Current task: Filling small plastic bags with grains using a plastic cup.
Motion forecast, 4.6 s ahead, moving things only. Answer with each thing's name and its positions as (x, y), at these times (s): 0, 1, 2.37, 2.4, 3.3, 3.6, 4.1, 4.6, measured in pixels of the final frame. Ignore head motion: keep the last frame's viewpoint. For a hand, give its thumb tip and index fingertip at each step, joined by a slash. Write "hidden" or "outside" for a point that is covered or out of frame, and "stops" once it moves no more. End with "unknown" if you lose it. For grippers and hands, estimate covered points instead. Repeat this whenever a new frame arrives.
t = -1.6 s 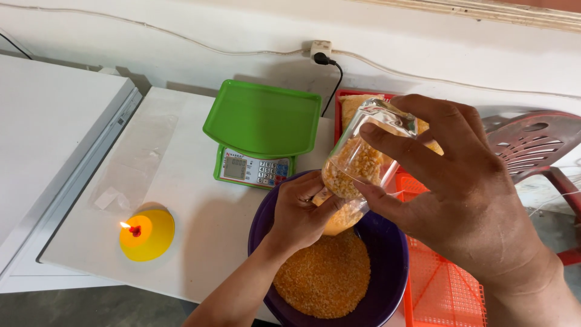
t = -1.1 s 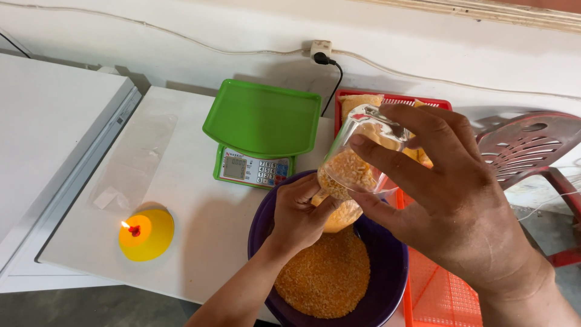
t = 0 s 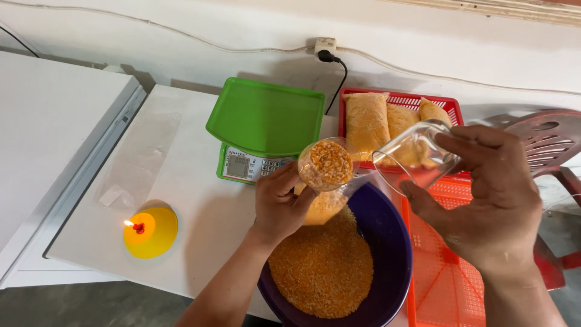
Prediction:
clear scooping cup: (416, 157) (376, 220) (342, 235) (342, 235) (342, 234) (345, 232) (323, 241) (358, 226)
clear plastic funnel: (325, 164) (327, 152) (321, 155) (325, 156) (321, 150) (313, 150) (331, 163) (321, 166)
open plastic bag of grain: (323, 205) (323, 196) (324, 205) (326, 205) (325, 202) (323, 195) (318, 206) (312, 203)
right hand: (404, 191)/(449, 134) (373, 241)/(370, 199) (341, 251)/(338, 213) (342, 251)/(339, 214) (340, 249)/(339, 213) (338, 248)/(343, 214) (318, 259)/(324, 229) (373, 219)/(367, 204)

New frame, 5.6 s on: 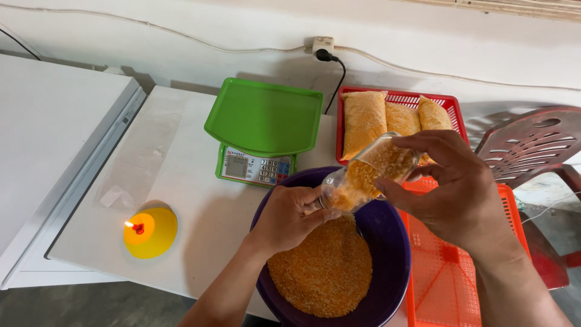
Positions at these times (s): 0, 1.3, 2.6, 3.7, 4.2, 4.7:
clear scooping cup: (381, 164) (397, 191) (326, 242) (336, 243) stops
clear plastic funnel: (342, 192) (332, 173) (325, 165) (320, 168) (355, 150) (341, 141)
open plastic bag of grain: (334, 211) (329, 207) (323, 202) (321, 206) (334, 201) (329, 199)
left hand: (337, 212)/(341, 195) (321, 190)/(323, 176) (314, 182)/(311, 164) (315, 187)/(313, 173) (340, 173)/(342, 154) (330, 169)/(332, 153)
right hand: (382, 184)/(395, 140) (409, 207)/(425, 170) (318, 252)/(324, 221) (354, 184)/(350, 184) (318, 228)/(321, 196) (329, 230)/(321, 212)

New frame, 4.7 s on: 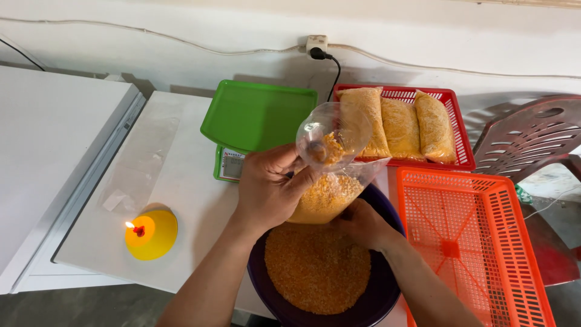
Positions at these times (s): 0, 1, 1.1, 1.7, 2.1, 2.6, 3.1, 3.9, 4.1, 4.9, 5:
clear scooping cup: (338, 240) (344, 228) (342, 229) (330, 242) (385, 169) (365, 162) (359, 150) (352, 229) (345, 233) (350, 250) (350, 250)
clear plastic funnel: (333, 137) (317, 173) (311, 170) (312, 165) (325, 175) (336, 185) (331, 179) (321, 168) (321, 168) (291, 149) (276, 142)
open plastic bag of grain: (329, 195) (319, 206) (319, 205) (318, 201) (322, 207) (328, 216) (330, 211) (317, 201) (322, 203) (339, 201) (335, 199)
left hand: (323, 165)/(325, 149) (311, 191)/(309, 179) (310, 191)/(308, 181) (308, 183)/(304, 165) (315, 192)/(317, 179) (330, 206)/(333, 187) (326, 199)/(329, 185) (312, 185)/(308, 167) (311, 186)/(306, 167) (302, 178)/(300, 160) (294, 170)/(291, 151)
right hand: (332, 227)/(324, 209) (339, 240)/(347, 200) (338, 243)/(333, 220) (335, 242)/(328, 223) (404, 172)/(395, 146) (365, 187)/(371, 131) (348, 185)/(352, 138) (348, 248)/(351, 220) (346, 244)/(342, 222) (340, 237)/(337, 216) (345, 237)/(340, 213)

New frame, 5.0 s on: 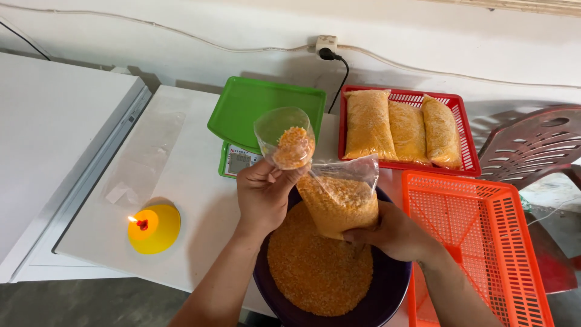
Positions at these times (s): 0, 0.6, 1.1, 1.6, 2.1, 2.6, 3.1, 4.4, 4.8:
clear scooping cup: (352, 252) (352, 252) (352, 252) (342, 236) (340, 245) (343, 245) (347, 251) (370, 168) (366, 159)
clear plastic funnel: (285, 139) (362, 177) (305, 147) (351, 179) (300, 160) (311, 162) (315, 164) (343, 190) (341, 180)
open plastic bag of grain: (340, 199) (349, 216) (343, 201) (330, 210) (321, 196) (316, 199) (317, 202) (334, 218) (336, 214)
left hand: (302, 168)/(300, 148) (346, 194)/(345, 170) (319, 179)/(320, 164) (329, 192)/(329, 161) (308, 185)/(303, 162) (308, 179)/(305, 162) (311, 181)/(310, 164) (340, 208)/(341, 192) (336, 201)/(337, 185)
right hand: (348, 237)/(343, 213) (333, 239)/(332, 211) (342, 232)/(339, 208) (334, 243)/(342, 199) (336, 256)/(339, 237) (346, 257)/(340, 236) (348, 246)/(339, 230) (364, 190)/(380, 136) (353, 192)/(372, 135)

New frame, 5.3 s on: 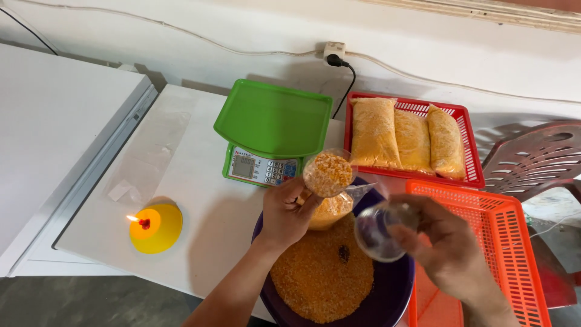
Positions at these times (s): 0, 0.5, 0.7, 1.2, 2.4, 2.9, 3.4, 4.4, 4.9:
clear scooping cup: (385, 231) (342, 250) (351, 255) stops
clear plastic funnel: (330, 173) (348, 180) (362, 178) (333, 151) (382, 177) (375, 174) (376, 185) (368, 169) (407, 194)
open plastic bag of grain: (331, 208) (336, 214) (346, 217) (345, 207) (354, 215) stops
left hand: (324, 193)/(321, 186) (330, 195)/(329, 185) (345, 197)/(348, 180) (331, 181)/(334, 169) (357, 197)/(361, 173) (354, 193)/(356, 170) (351, 199)/(355, 166) (353, 189)/(355, 165) (373, 207)/(380, 165)
right hand: (394, 231)/(393, 203) (323, 271)/(336, 211) (328, 247)/(330, 210) (341, 237)/(339, 214) (327, 234)/(326, 209) (328, 233)/(328, 204) (332, 236)/(333, 210) (331, 247)/(333, 208) (326, 227)/(320, 209)

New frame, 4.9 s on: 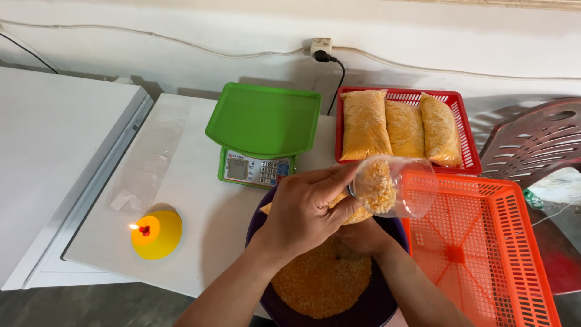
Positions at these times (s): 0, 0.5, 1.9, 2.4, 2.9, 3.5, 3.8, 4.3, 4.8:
clear plastic funnel: (392, 186) (396, 184) (378, 181) (362, 170) (315, 169) (315, 170) (319, 174) (326, 181) (328, 180)
open plastic bag of grain: (351, 211) (353, 213) (354, 213) (346, 204) (321, 202) (320, 205) (320, 208) stops
left hand: (360, 201)/(363, 159) (360, 199)/(362, 159) (346, 196)/(345, 158) (339, 187)/(337, 152) (308, 185)/(305, 166) (308, 187)/(303, 165) (314, 191)/(311, 172) (320, 195)/(316, 172) (323, 200)/(308, 167)
right hand: (326, 224)/(319, 206) (327, 226)/(324, 206) (323, 226)/(322, 210) (321, 235)/(321, 205) (342, 263)/(340, 233) (334, 263)/(345, 224) (345, 195)/(353, 164) (322, 203)/(321, 188) (327, 200)/(326, 189)

